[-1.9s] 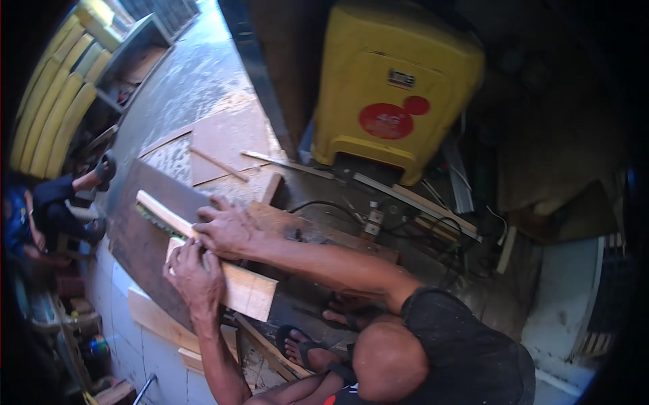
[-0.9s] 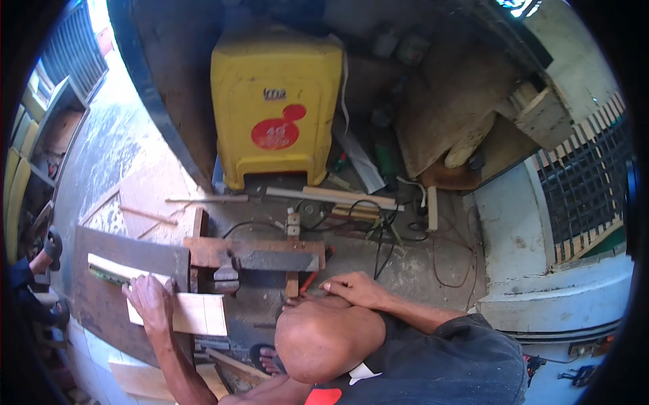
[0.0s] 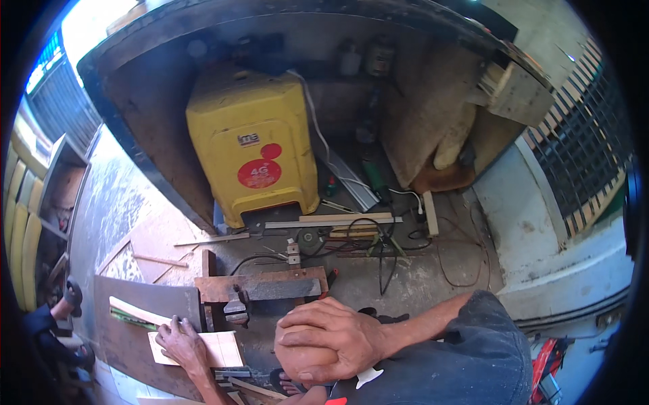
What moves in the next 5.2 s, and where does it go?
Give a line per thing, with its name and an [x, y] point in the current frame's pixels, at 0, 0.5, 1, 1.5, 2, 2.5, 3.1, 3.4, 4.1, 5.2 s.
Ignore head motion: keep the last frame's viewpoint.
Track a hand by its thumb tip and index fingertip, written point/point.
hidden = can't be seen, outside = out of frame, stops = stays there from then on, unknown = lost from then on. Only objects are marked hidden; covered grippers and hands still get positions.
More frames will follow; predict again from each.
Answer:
short light wooden board: [211, 349] [217, 400] outside stops
long narrow wooden strip: [150, 317] [163, 340] [179, 373] outside outside stops
long aluminium channel: [350, 180] [350, 180] [348, 178] [352, 175] [354, 173] [353, 164] [404, 216] [356, 221] [147, 303] [138, 307]
left hand: [183, 324]/[174, 323] [197, 376]/[181, 377] outside outside outside outside [227, 398]/[225, 398] [252, 378]/[255, 380] [190, 312]/[169, 305] [192, 306]/[163, 310]
right hand: [307, 375]/[285, 337] [316, 370]/[292, 333] [350, 211]/[356, 202] [361, 196]/[367, 178] [363, 198]/[371, 175] [365, 187]/[377, 163] [456, 254]/[448, 254] [454, 270]/[434, 268] [195, 277]/[192, 288] [191, 292]/[179, 284]

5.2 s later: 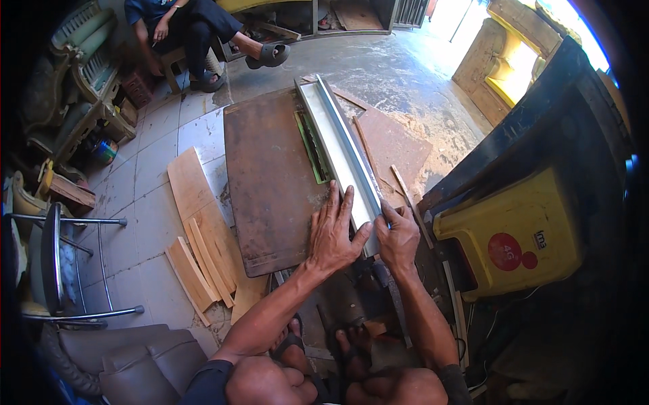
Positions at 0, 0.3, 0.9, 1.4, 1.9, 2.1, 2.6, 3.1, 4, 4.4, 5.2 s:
wooden stand with metal vise: [390, 289] [390, 289] [390, 289] [390, 289] [390, 289] [390, 289] [389, 265] [422, 278] stops
left hand: [369, 226]/[346, 187] [368, 223]/[345, 185] [364, 222]/[344, 184] [362, 218]/[341, 182] [354, 219]/[335, 184] [371, 256]/[365, 210] [364, 250]/[361, 211] [354, 246]/[338, 205] [320, 228]/[320, 209] [327, 230]/[328, 214] [341, 234]/[343, 220]
right hand: [379, 217]/[382, 199] [379, 216]/[382, 199] [378, 214]/[382, 197] [376, 212]/[379, 197] [401, 235]/[412, 219] [406, 280]/[427, 255] [393, 316]/[417, 284] [420, 331]/[445, 303] [399, 277]/[433, 236] [356, 244]/[385, 205] [383, 241]/[371, 237]

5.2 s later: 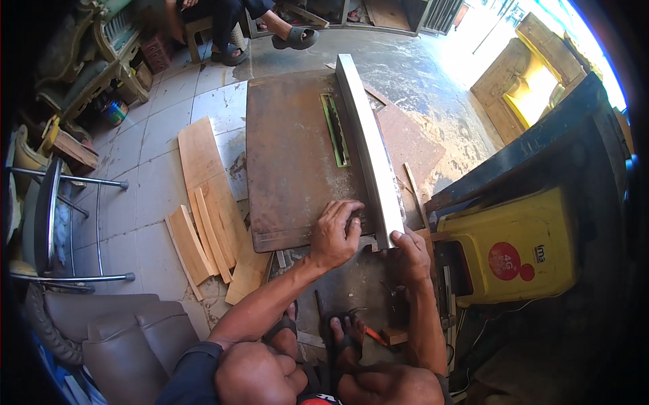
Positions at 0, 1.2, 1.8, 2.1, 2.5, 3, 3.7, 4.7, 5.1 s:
long aluminium channel: [370, 147] [362, 145] [363, 144] [362, 144] [360, 140] [360, 137] [359, 136] [372, 142] [371, 143]
left hand: [354, 220]/[358, 206] [354, 221]/[355, 202] [368, 215]/[353, 190] [375, 217]/[353, 190] [374, 212]/[351, 190] [372, 207]/[351, 188] [371, 207]/[350, 189] [378, 222]/[367, 190] [377, 224]/[367, 191]
right hand: [393, 232]/[381, 227] [384, 228]/[375, 238] [383, 226]/[373, 238] [382, 226]/[371, 237] [380, 221]/[369, 232] [379, 213]/[368, 226] [378, 213]/[368, 226] [408, 220]/[382, 233] [385, 223]/[408, 204]

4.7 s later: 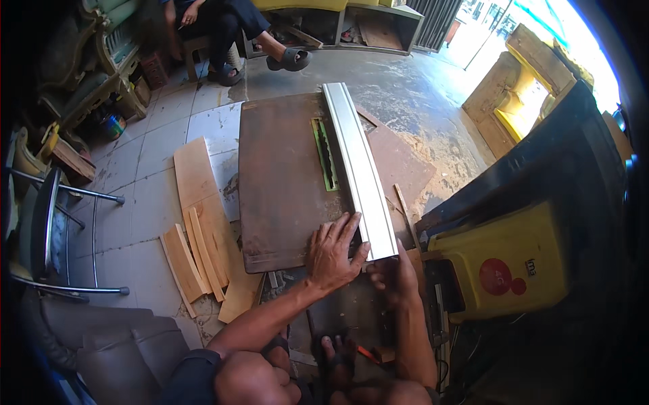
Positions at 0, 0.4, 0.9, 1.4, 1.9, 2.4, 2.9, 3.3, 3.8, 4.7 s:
long aluminium channel: [360, 167] [358, 168] [345, 161] [353, 172] [354, 167] [355, 164] [374, 170] [374, 171] [374, 170] [407, 183]
left hand: [367, 245]/[355, 214] [366, 247]/[355, 215] [369, 246]/[357, 222] [371, 249]/[357, 214] [373, 271]/[364, 218] [365, 258]/[363, 218] [362, 255]/[358, 215] stops
right hand: [397, 242]/[372, 255] [374, 246]/[396, 226] [371, 254]/[379, 233] [390, 249]/[403, 229] [386, 234]/[389, 218] [385, 232]/[387, 214] [381, 237]/[393, 218] [384, 251]/[391, 235] stops

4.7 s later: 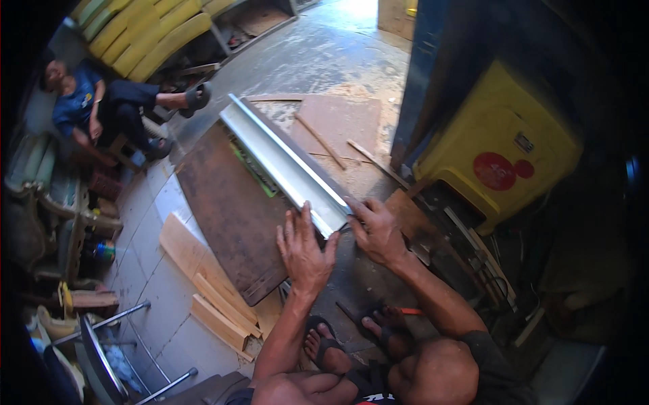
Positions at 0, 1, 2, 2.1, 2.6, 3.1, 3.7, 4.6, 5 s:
long aluminium channel: [286, 164] [300, 173] [298, 157] stops
left hand: [337, 234]/[305, 202] [323, 231]/[292, 200] [278, 236]/[265, 209] [272, 227]/[260, 199] [413, 252]/[425, 231] [368, 254]/[382, 242] [364, 246]/[377, 238] [362, 242]/[372, 237] [361, 239]/[372, 235]
right hand: [353, 220]/[350, 198] [431, 333]/[430, 328] unknown

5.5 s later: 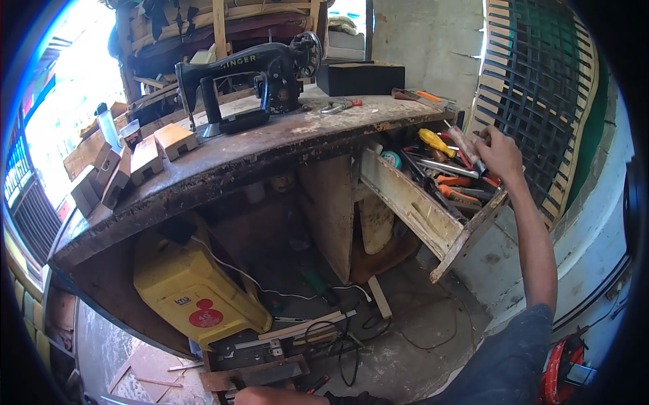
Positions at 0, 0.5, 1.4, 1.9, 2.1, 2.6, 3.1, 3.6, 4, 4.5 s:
wooden-handled tool: [465, 147] [473, 153] [452, 179] [433, 188] stops
red-handled screwdriver: [448, 136] [448, 136] [448, 136] [448, 136] [448, 136] [448, 136] [448, 136] [435, 155] [473, 151] [487, 168]
right hand: [478, 141]/[484, 137] [501, 174]/[504, 172] [478, 222]/[476, 216] [471, 224]/[470, 216] [474, 224]/[474, 215] [473, 223]/[472, 216] [459, 213]/[455, 207] [433, 181]/[430, 171] [471, 172]/[466, 174] [485, 187]/[480, 190]

